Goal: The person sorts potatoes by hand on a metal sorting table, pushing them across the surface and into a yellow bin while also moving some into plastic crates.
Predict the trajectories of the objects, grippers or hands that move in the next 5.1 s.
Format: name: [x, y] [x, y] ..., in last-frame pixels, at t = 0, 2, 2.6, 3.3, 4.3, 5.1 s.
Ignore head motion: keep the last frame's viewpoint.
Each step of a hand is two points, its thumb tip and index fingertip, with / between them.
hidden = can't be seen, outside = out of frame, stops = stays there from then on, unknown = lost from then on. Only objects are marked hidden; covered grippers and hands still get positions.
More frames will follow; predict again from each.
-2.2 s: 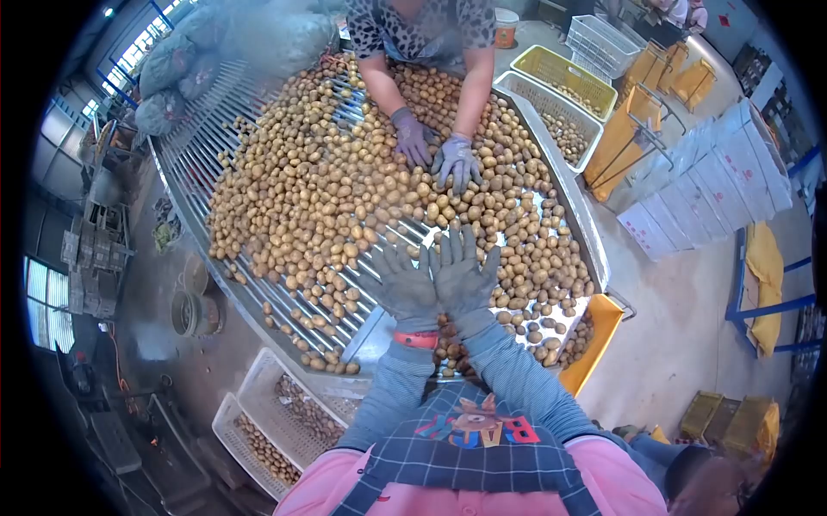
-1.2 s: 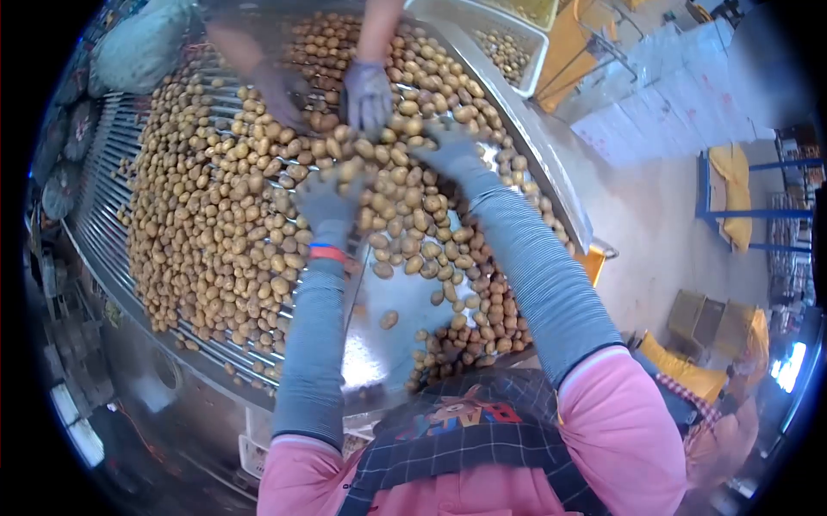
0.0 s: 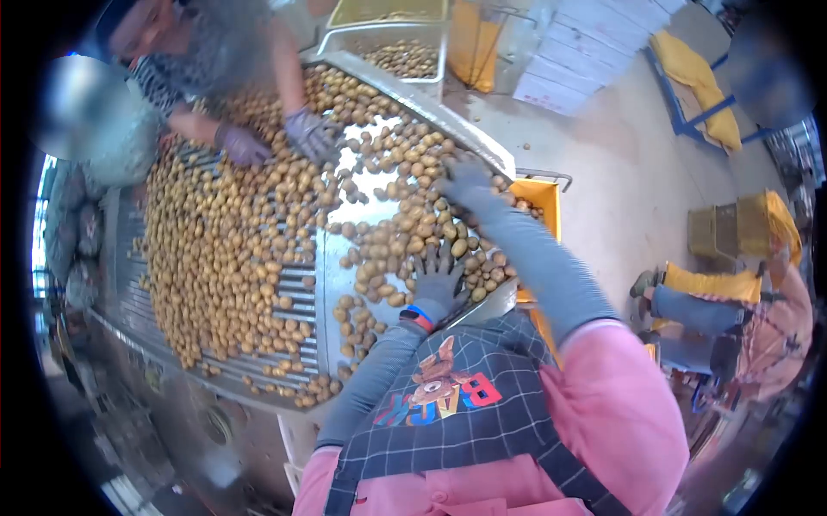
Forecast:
yellow bag on a wire stand: [536, 213] [536, 213] [536, 213] [538, 227] [575, 227] [626, 203]
pile of potatoes: [375, 232] [377, 229] [316, 192] stops
left hand: [464, 295]/[459, 268] [563, 248]/[579, 221] [526, 154]/[543, 131] [512, 124]/[499, 99] [510, 144]/[510, 133] [519, 140]/[516, 131]
right hand: [434, 188]/[439, 177] [595, 212]/[540, 193] [614, 151]/[582, 119] [533, 181]/[538, 163] [611, 200]/[607, 199] [660, 246]/[657, 249]

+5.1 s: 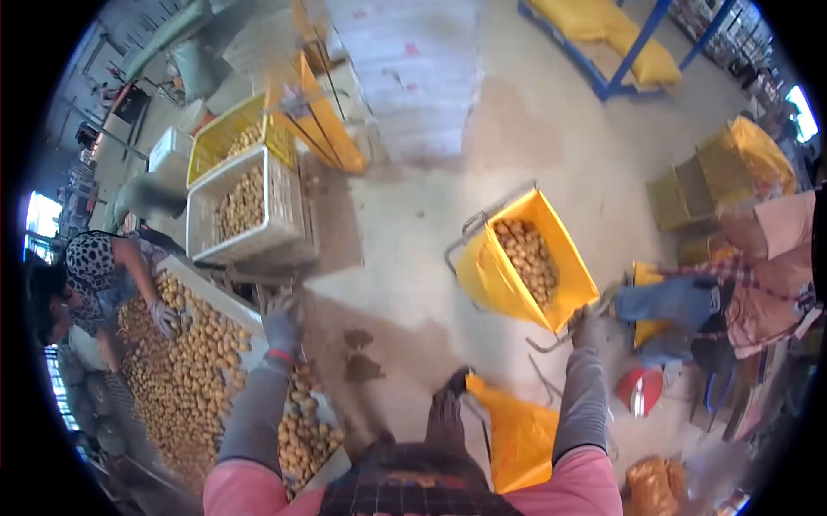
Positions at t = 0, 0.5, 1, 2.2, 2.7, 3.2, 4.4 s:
yellow bag on a wire stand: [519, 439] [519, 439] hidden [392, 395] [384, 381] [382, 381] [344, 393]
pile of potatoes: [200, 381] [200, 381] hidden [210, 404] [210, 404] [210, 404] [233, 406]
right hand: [581, 307]/[577, 313] [581, 387]/[588, 382] unknown

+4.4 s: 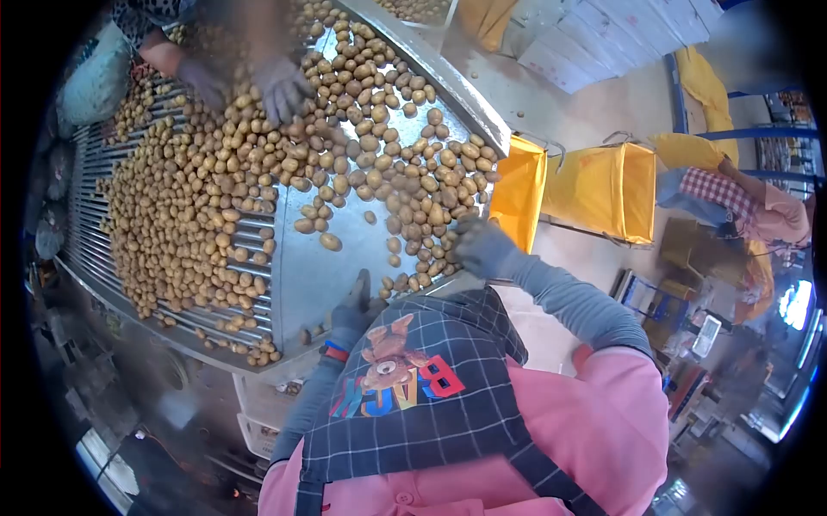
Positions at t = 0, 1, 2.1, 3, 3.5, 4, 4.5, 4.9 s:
pile of potatoes: [310, 181] [308, 195] [287, 174] [301, 178] [280, 165] [285, 148] [297, 183] [295, 200]
left hand: [384, 301]/[365, 272] [349, 256]/[339, 230] [209, 291]/[191, 284] [369, 315]/[361, 299] [321, 325]/[306, 317] [327, 322]/[306, 307] [436, 450]/[427, 394] [351, 362]/[382, 286]
right hand: [456, 266]/[448, 255] [414, 192]/[402, 174] [302, 333]/[301, 323] [425, 146]/[416, 137] [359, 215]/[352, 188] [368, 109]/[377, 94] [449, 235]/[438, 216] [368, 317]/[353, 309]

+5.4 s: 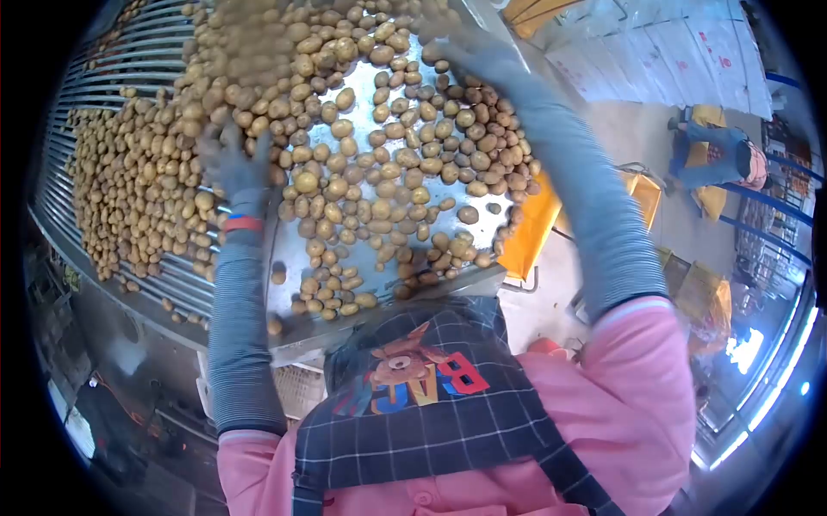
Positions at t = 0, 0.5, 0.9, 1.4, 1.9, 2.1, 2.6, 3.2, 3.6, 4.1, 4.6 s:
pile of potatoes: [323, 155] [336, 171] [327, 206] [288, 204] [259, 182] [282, 168] [312, 167] [309, 196] [258, 193] [258, 183] [322, 146]
handful of potatoes: hidden hidden hidden hidden hidden hidden hidden [306, 328] [329, 341] hidden hidden
left hand: [263, 142]/[228, 122] [356, 302]/[359, 279] [337, 295]/[321, 271] [294, 324]/[280, 301] [224, 279]/[199, 262] [271, 243]/[250, 210] [216, 164]/[209, 126] [288, 316]/[282, 292] [328, 330]/[315, 302] [246, 422]/[239, 420] [360, 303]/[331, 259]
right hand: [434, 56]/[434, 39] [430, 228]/[416, 214] [468, 179]/[468, 164] [463, 207]/[448, 193] [433, 241]/[417, 229] [437, 85]/[442, 71] [319, 74]/[322, 38] [408, 233]/[401, 228] [342, 332]/[327, 313] [306, 295]/[294, 277] [463, 258]/[441, 242]

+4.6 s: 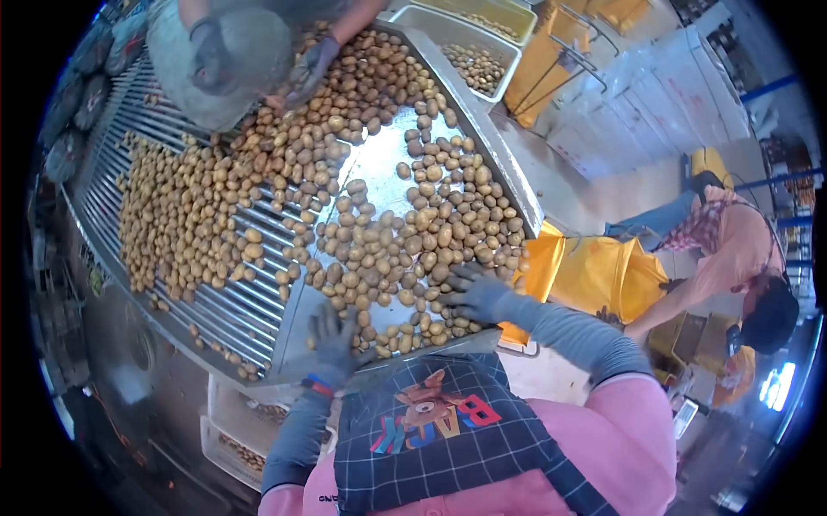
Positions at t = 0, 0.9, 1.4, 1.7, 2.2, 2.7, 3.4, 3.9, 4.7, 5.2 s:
pile of potatoes: [349, 213] [369, 225] [369, 229] [375, 250] [370, 263] [350, 231] [234, 190] [210, 206] [173, 222] [217, 257]
left hand: [371, 351]/[349, 308] [354, 342]/[351, 292] [445, 322]/[459, 277] [460, 303]/[474, 268] [324, 362]/[320, 334] [343, 332]/[321, 306] [198, 248]/[182, 253] [309, 292]/[302, 266] [115, 213]/[121, 202] [196, 251]/[189, 241]
right hand: [460, 314]/[442, 301] [467, 300]/[448, 285] [504, 358]/[506, 341] [502, 239]/[508, 220] [493, 299]/[489, 291] [466, 308]/[468, 302] [422, 286]/[413, 268] [403, 275]/[396, 267] [132, 187]/[138, 174] [203, 223]/[205, 213]

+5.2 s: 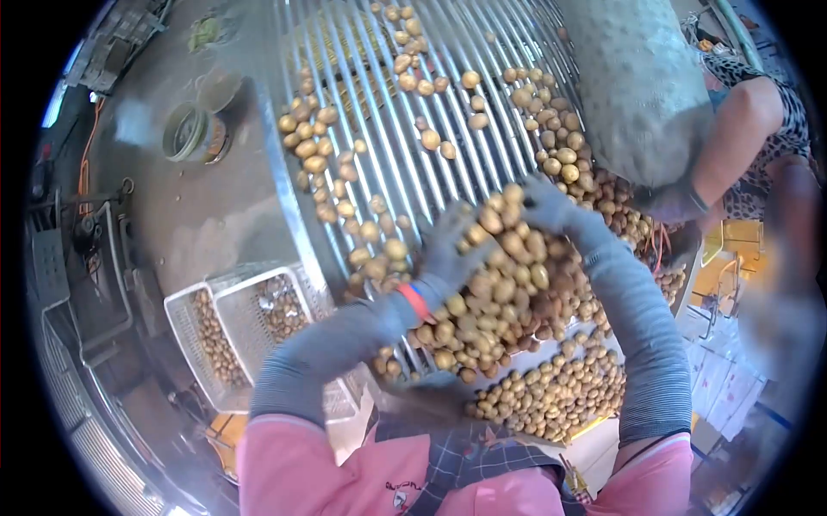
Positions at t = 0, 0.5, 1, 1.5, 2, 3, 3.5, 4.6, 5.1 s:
pile of potatoes: [517, 290] [536, 339] [531, 337] [586, 379] [596, 386] [587, 373] [587, 374] [597, 375] [583, 377]
left hand: [489, 247]/[477, 212] [333, 75]/[323, 57] [368, 221]/[354, 209] [522, 417]/[547, 398] [570, 434]/[593, 416] [558, 422]/[586, 406] [517, 434]/[546, 411] [555, 399]/[570, 385] [459, 400]/[464, 365]
right hand: [511, 217]/[508, 196] [614, 406]/[618, 394] [554, 444]/[558, 437] [556, 438]/[567, 424] [635, 404]/[641, 392] [607, 384]/[615, 370] [577, 437]/[590, 426] [594, 410]/[596, 402] [615, 413]/[615, 401]

